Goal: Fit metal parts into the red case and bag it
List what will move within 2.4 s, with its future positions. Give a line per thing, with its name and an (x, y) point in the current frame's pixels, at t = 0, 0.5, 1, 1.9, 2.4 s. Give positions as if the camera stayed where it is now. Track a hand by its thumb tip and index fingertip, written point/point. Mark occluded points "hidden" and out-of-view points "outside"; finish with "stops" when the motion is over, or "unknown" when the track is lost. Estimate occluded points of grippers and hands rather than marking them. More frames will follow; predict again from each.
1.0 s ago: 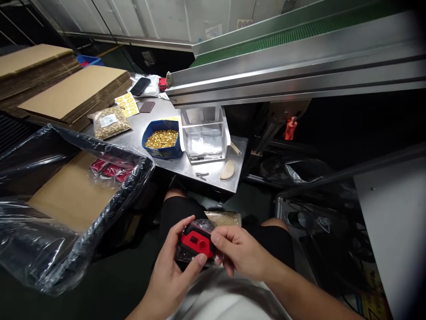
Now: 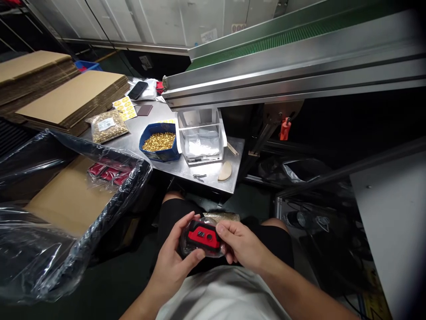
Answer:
red and black case in clear plastic bag: (203, 237) (201, 238) (200, 240) (196, 219) (197, 224)
left hand: (201, 244)/(191, 215) (198, 247)/(192, 221) (190, 244)/(194, 221) (177, 233)/(181, 232) (178, 222)/(196, 215)
right hand: (216, 223)/(216, 243) (225, 212)/(212, 226) (231, 204)/(209, 219) (209, 238)/(202, 232) (212, 237)/(207, 235)

